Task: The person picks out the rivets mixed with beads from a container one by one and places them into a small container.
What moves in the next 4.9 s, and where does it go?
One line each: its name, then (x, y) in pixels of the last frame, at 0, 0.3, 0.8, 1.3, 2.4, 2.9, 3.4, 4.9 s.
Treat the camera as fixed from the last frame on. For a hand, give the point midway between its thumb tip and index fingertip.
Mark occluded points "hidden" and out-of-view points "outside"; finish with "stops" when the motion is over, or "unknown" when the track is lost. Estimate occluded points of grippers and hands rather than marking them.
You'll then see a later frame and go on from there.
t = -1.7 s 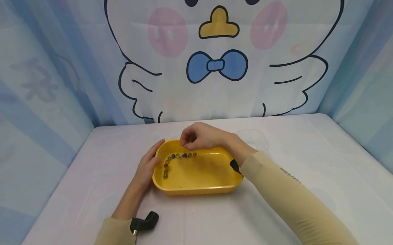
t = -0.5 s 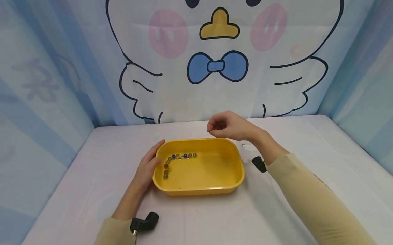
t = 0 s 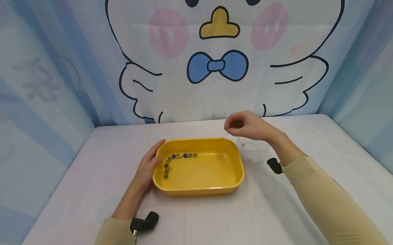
small silver rivet: (226, 130) (236, 129) (244, 133) (246, 135) hidden hidden hidden hidden
right hand: (228, 132) (238, 130) (246, 134) (247, 136) (237, 129) (227, 127) (213, 127) (187, 139)

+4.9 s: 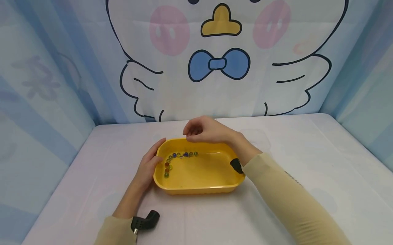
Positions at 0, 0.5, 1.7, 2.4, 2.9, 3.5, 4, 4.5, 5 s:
small silver rivet: (188, 157) (188, 157) (188, 157) (188, 159) (188, 161) (187, 163) (187, 163) (187, 165) (185, 167)
right hand: (188, 138) (186, 144) (189, 156) (189, 160) (188, 160) (188, 162) (188, 163) (188, 165) (188, 166)

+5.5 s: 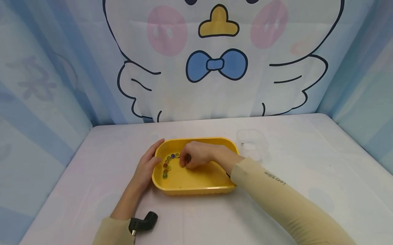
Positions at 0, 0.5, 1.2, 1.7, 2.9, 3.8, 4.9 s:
small silver rivet: (184, 167) (181, 163) (181, 154) (184, 147) (218, 129) (238, 131) hidden
right hand: (186, 166) (185, 163) (184, 154) (187, 147) (220, 131) (240, 132) (242, 133)

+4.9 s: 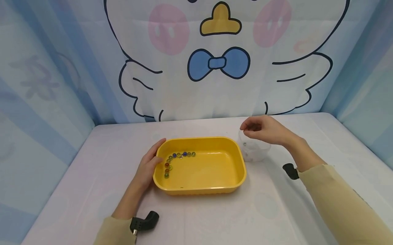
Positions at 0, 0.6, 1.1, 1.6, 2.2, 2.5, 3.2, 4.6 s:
right hand: (244, 132) (235, 127) (223, 123) (210, 121) (199, 120) (195, 123) (187, 134) (181, 153)

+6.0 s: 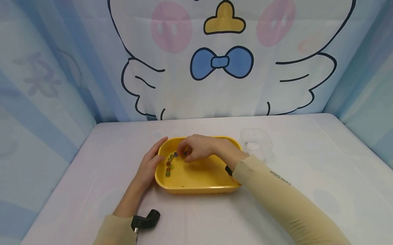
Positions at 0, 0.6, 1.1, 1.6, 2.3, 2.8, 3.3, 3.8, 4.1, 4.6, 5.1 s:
small silver rivet: hidden (183, 160) (184, 164) (184, 166) (184, 168) (184, 168) (183, 168) (183, 165) (182, 163) (183, 157) (185, 150)
right hand: (184, 159) (184, 160) (183, 164) (184, 165) (185, 167) (186, 168) (187, 167) (186, 164) (186, 163) (187, 157) (188, 150)

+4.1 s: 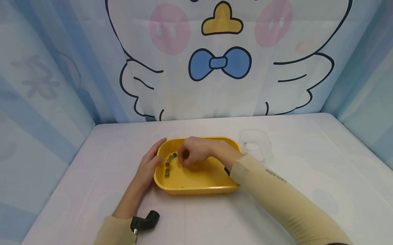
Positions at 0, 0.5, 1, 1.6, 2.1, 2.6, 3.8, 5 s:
small silver rivet: (181, 163) (182, 157) (183, 150) (189, 144) (201, 140) (220, 130) (245, 134) hidden
right hand: (185, 164) (186, 158) (187, 151) (192, 145) (205, 141) (223, 132) (247, 136) (229, 124)

